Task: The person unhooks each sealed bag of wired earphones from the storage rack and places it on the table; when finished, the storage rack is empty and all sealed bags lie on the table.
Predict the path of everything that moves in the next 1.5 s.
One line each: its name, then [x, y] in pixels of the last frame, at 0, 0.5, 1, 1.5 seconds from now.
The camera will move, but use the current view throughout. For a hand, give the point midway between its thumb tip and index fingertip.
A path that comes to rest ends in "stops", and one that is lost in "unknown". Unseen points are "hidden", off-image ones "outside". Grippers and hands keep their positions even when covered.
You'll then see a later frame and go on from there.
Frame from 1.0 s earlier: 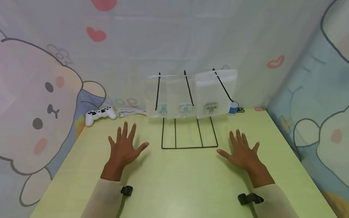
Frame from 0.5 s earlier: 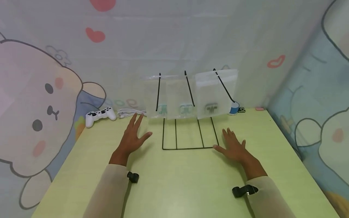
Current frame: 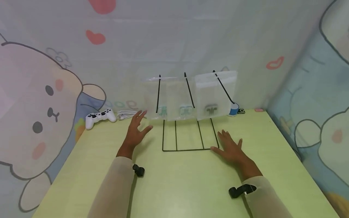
left hand: [149, 117] [152, 110] [154, 105] [155, 105]

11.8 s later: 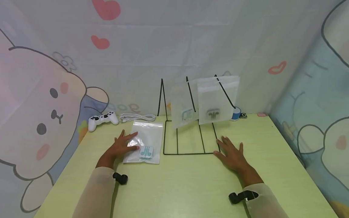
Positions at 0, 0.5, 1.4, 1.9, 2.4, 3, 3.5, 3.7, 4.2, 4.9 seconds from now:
clear bag with green earphones: [145, 142] [146, 143] [136, 139] stops
left hand: [139, 138] [141, 139] [152, 128] [163, 125] [171, 122] [178, 115] [183, 113] [183, 112] [183, 111] [178, 111]

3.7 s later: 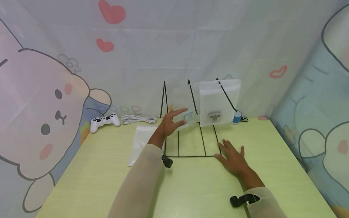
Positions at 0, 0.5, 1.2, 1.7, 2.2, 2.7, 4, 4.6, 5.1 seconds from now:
clear bag with light blue earphones: [187, 106] [186, 108] [181, 109] [180, 110] [179, 113] [180, 116] [181, 126] [182, 131] [185, 133]
left hand: [185, 115] [185, 114] [180, 114] [178, 114] [177, 116] [175, 118] [175, 127] [174, 132] [176, 134]

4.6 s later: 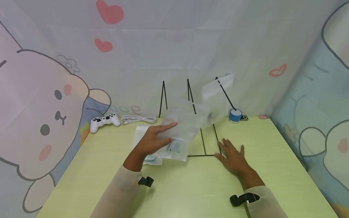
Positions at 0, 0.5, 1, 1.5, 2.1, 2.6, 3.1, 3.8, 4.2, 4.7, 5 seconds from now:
clear bag with light blue earphones: [182, 131] [185, 132] [186, 135] [185, 137] [179, 136] [172, 136] [164, 135] [152, 136] [144, 137] [131, 138] [125, 140]
left hand: [173, 131] [176, 134] [177, 136] [176, 139] [171, 135] [166, 133] [160, 133] [148, 132] [141, 133] [129, 134] [124, 136]

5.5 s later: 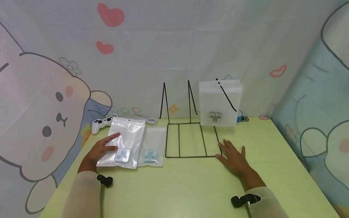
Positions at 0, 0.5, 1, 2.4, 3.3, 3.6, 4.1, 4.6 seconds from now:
clear bag with light blue earphones: [123, 142] [118, 143] [115, 146] stops
left hand: [121, 138] [117, 139] [115, 141] [112, 141] [136, 135] [147, 136] [165, 139] [175, 141]

